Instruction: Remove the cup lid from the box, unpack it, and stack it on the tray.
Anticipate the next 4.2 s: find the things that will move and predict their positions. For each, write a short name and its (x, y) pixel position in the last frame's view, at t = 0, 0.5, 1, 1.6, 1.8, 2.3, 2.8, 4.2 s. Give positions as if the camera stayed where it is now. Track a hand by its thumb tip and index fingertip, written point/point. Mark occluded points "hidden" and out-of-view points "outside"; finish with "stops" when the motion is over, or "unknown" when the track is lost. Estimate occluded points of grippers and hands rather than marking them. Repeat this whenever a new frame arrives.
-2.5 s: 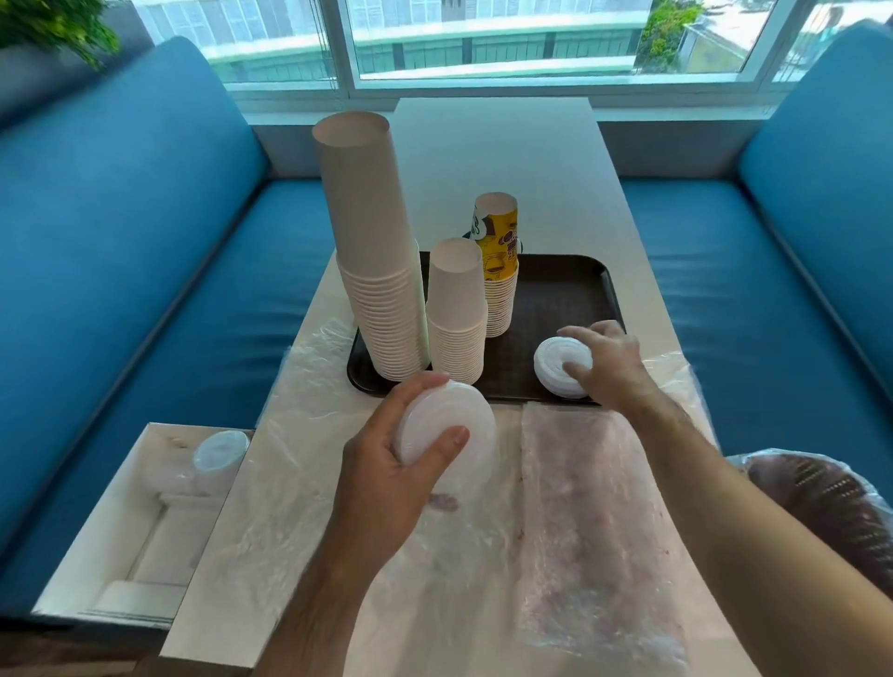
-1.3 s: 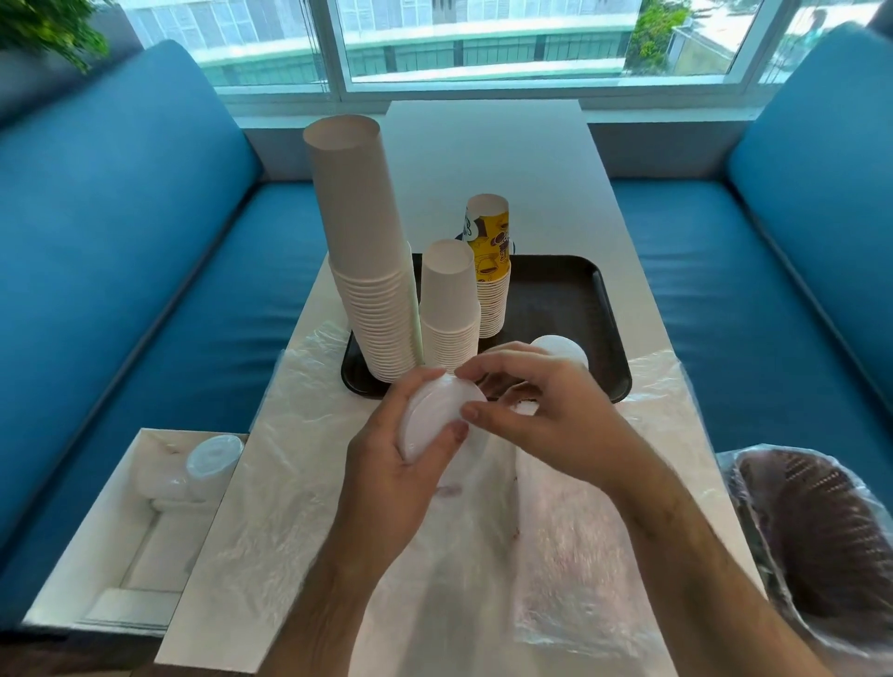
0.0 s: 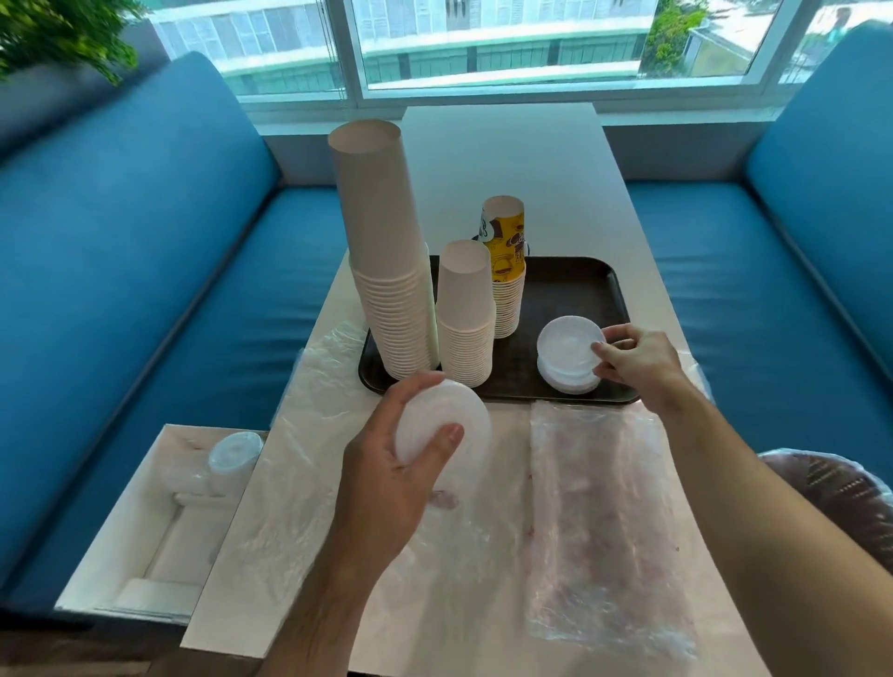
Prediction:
clear plastic lid sleeve: (446, 447) (441, 438) (445, 436) (470, 441) (473, 445) (476, 459) (483, 454) (442, 431)
white plastic cup lid: (442, 424) (436, 414) (440, 413) (463, 419) (470, 421) (471, 435) (483, 427) (569, 357)
left hand: (466, 418)/(443, 375) (458, 409)/(436, 368) (464, 409)/(439, 367) (491, 424)/(469, 374) (503, 428)/(476, 375) (507, 443)/(477, 389) (514, 443)/(480, 372) (456, 405)/(435, 364)
right hand: (591, 346)/(597, 339) (567, 359)/(564, 330) (565, 372)/(559, 347) (498, 393)/(488, 367) (488, 413)/(479, 375) (482, 422)/(493, 393) (498, 412)/(500, 393) (586, 347)/(601, 330)

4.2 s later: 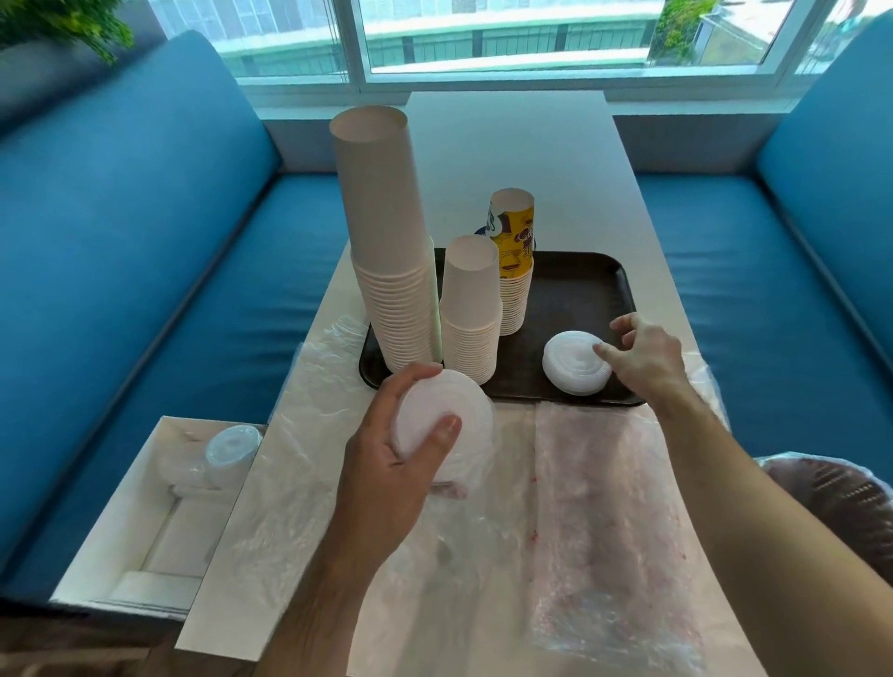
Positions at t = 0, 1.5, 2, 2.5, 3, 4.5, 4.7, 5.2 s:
clear plastic lid sleeve: (446, 440) (471, 458) (477, 465) (470, 470) (464, 469) (461, 452) (458, 450) (459, 461)
white plastic cup lid: (442, 415) (467, 434) (478, 443) (540, 363) (584, 350) (583, 357) (583, 357) hidden
white plastic cup lid: hidden hidden hidden (467, 449) (460, 446) (453, 425) (452, 422) (469, 382)
left hand: (462, 411)/(441, 369) (496, 433)/(476, 378) (512, 445)/(477, 386) (489, 441)/(471, 394) (485, 438)/(463, 394) (488, 421)/(458, 371) (486, 416)/(457, 373) (495, 444)/(441, 377)
right hand: (594, 347)/(609, 330) (485, 416)/(476, 383) (492, 427)/(499, 395) (578, 362)/(571, 344) (604, 344)/(610, 344) (474, 410)/(459, 374) (471, 409)/(459, 370) (507, 367)/(506, 357)

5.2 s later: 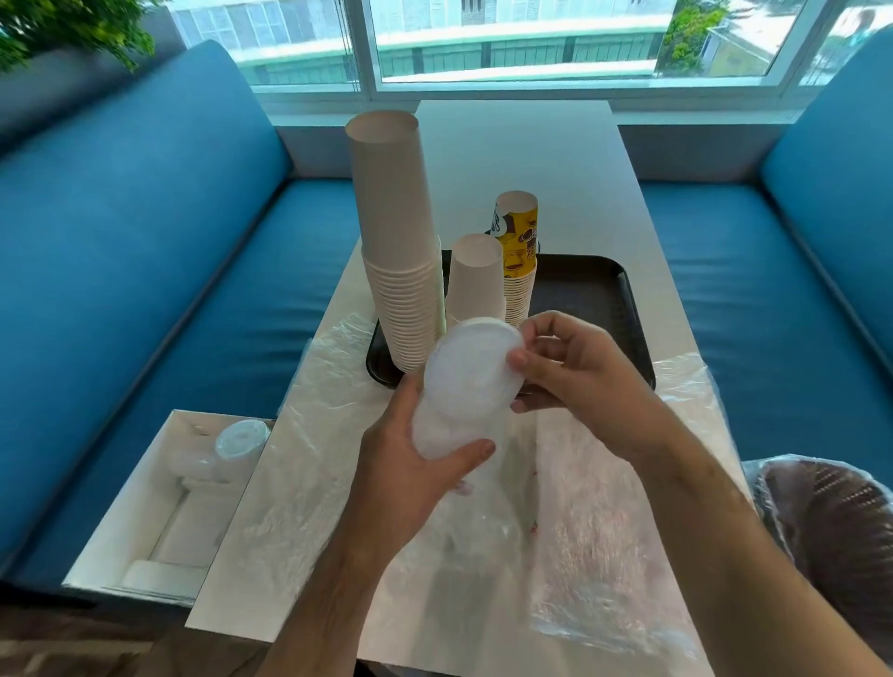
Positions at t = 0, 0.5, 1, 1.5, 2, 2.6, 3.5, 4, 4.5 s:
clear plastic lid sleeve: (463, 444) (447, 449) (445, 448) (446, 440) (451, 439) (448, 445) (448, 447) (448, 441) (449, 436)
white plastic cup lid: (473, 368) (590, 337) (575, 355) (575, 355) (575, 355) (575, 355) hidden hidden hidden
white plastic cup lid: hidden (446, 429) (443, 426) (441, 408) (445, 407) (434, 419) (575, 342) (576, 350) (568, 340)
left hand: (498, 429)/(447, 364) (467, 420)/(445, 377) (464, 419)/(444, 375) (463, 413)/(444, 367) (470, 413)/(449, 366) (471, 419)/(449, 367) (459, 414)/(449, 376) (460, 409)/(446, 368) (462, 406)/(450, 365)
right hand: (510, 356)/(509, 348) (613, 342)/(611, 332) (604, 340)/(614, 318) (566, 367)/(563, 336) (562, 360)/(564, 330) (460, 408)/(452, 373) (601, 342)/(606, 334) (602, 348)/(611, 340) (557, 365)/(556, 335)

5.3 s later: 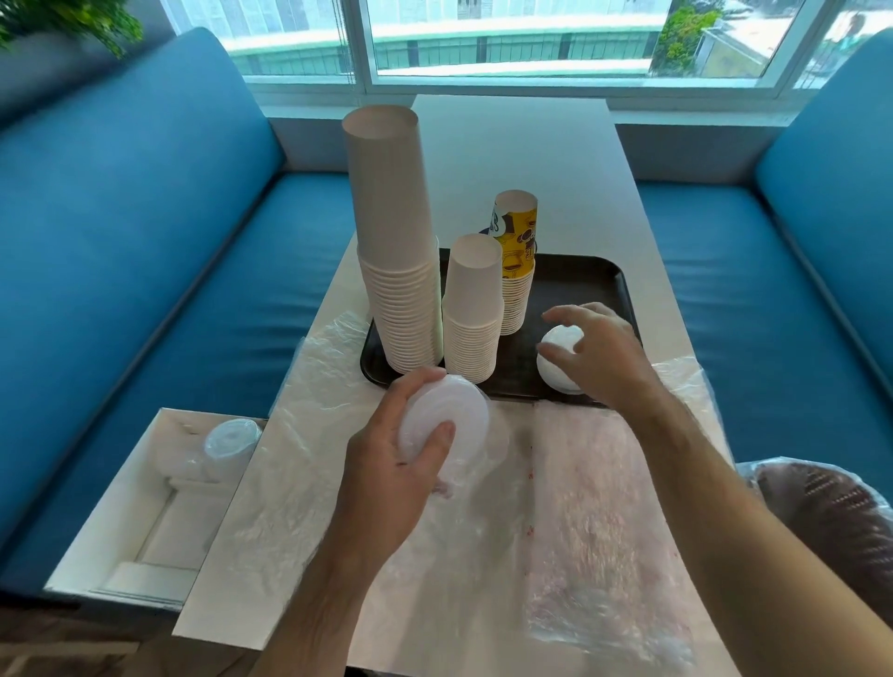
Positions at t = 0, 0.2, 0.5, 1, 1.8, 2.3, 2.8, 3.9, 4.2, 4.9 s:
clear plastic lid sleeve: (448, 442) (454, 443) (456, 450) (457, 463) (452, 461) (453, 456) (454, 452) (454, 462) stops
white plastic cup lid: (444, 419) (455, 422) (460, 435) (505, 440) (583, 350) (575, 357) stops
white plastic cup lid: hidden hidden hidden hidden (448, 436) (449, 432) (450, 427) (447, 433) (452, 434) (463, 413)
left hand: (459, 415)/(445, 372) (465, 413)/(452, 370) (470, 422)/(451, 374) (482, 441)/(439, 378) (463, 427)/(445, 386) (463, 421)/(445, 381) (464, 418)/(443, 378) (470, 429)/(448, 377) (473, 430)/(446, 379) (418, 400)/(431, 378)
right hand: (537, 345)/(544, 311) (487, 377)/(478, 350) (468, 417)/(462, 382) (518, 379)/(520, 365) (604, 336)/(605, 333) (558, 352)/(555, 323) (545, 357)/(544, 330) (458, 427)/(448, 386) (461, 425)/(456, 387) (478, 413)/(488, 384)

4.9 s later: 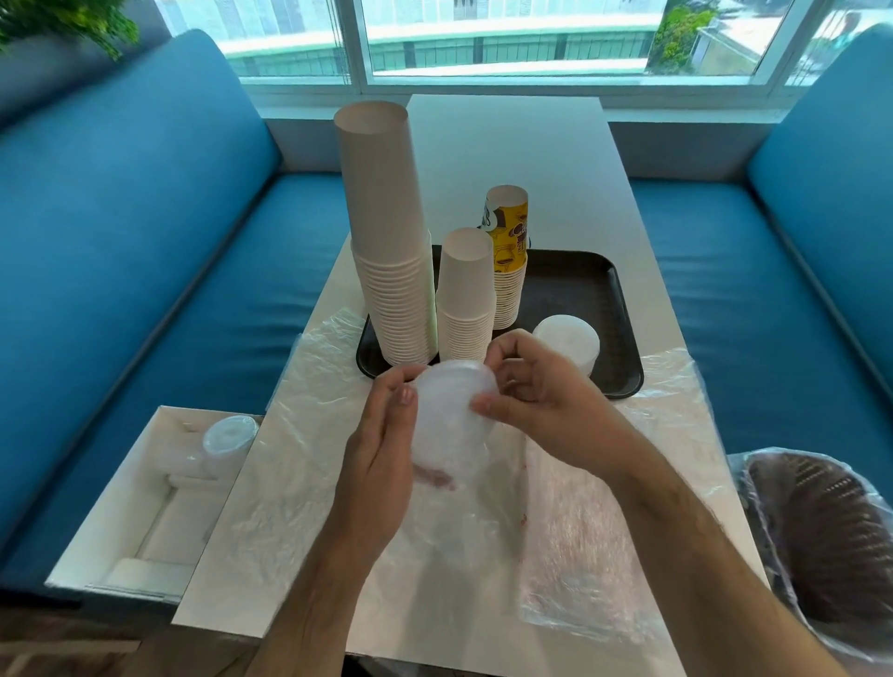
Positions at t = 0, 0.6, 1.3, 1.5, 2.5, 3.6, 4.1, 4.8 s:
clear plastic lid sleeve: (449, 447) (435, 433) (432, 436) (432, 437) (450, 443) (452, 437) (456, 429) (445, 410)
stack of white plastic lids: (567, 345) (567, 345) (567, 345) (567, 345) (567, 345) (559, 348) (572, 322) (580, 272)
white plastic cup lid: (453, 399) (537, 324) (561, 343) (561, 343) hidden hidden hidden hidden
white plastic cup lid: hidden (427, 404) (425, 408) (425, 410) (493, 350) (560, 342) (572, 318) (580, 267)
left hand: (410, 387)/(423, 366) (424, 396)/(405, 355) (424, 400)/(401, 356) (426, 401)/(405, 359) (456, 423)/(452, 401) (441, 415)/(440, 395) (442, 411)/(445, 390) (426, 396)/(427, 377)
right hand: (469, 399)/(478, 371) (566, 333)/(566, 324) (587, 323)/(598, 310) (546, 346)/(541, 319) (525, 337)/(516, 324) (548, 369)/(551, 327) (573, 342)/(568, 317) (587, 305)/(572, 275)

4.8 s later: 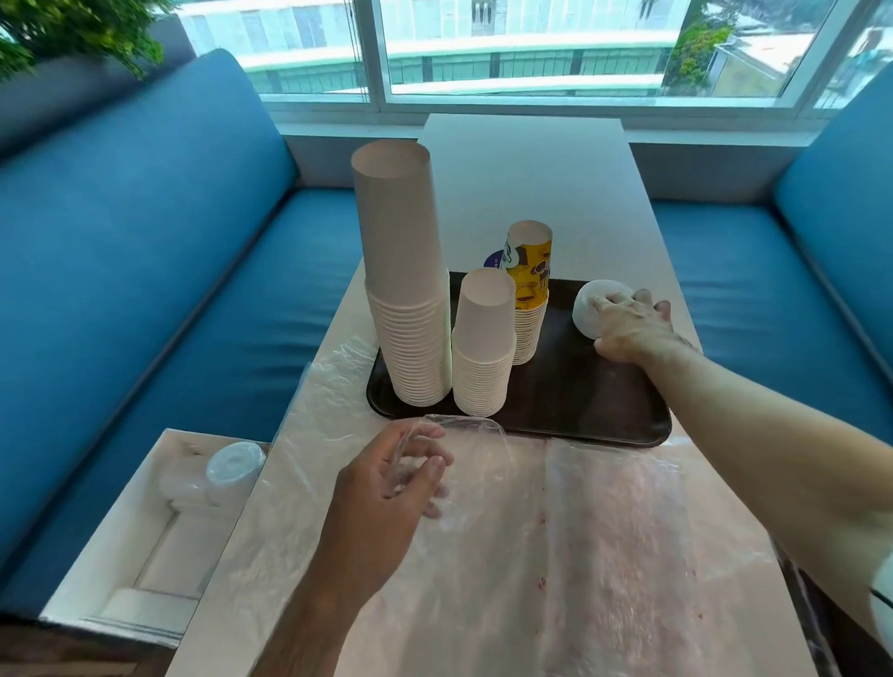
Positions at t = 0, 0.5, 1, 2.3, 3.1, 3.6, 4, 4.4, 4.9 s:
clear plastic lid sleeve: (460, 472) (447, 472) (436, 438) (469, 454) (373, 443) (364, 406) (379, 405) (385, 417) (381, 439)
left hand: (439, 454)/(442, 435) (425, 453)/(425, 433) (408, 427)/(407, 399) (366, 489)/(360, 437) (274, 471)/(277, 402) (252, 499)/(297, 444) (255, 478)/(237, 462) (268, 467)/(280, 375) (260, 505)/(300, 346)
right hand: (611, 344)/(594, 311) (607, 336)/(594, 291) (532, 372)/(524, 359) (568, 521)/(566, 377) (486, 515)/(499, 350) (490, 491)/(526, 330) (501, 502)/(555, 321) (516, 484)/(543, 311) (541, 526)/(537, 371)

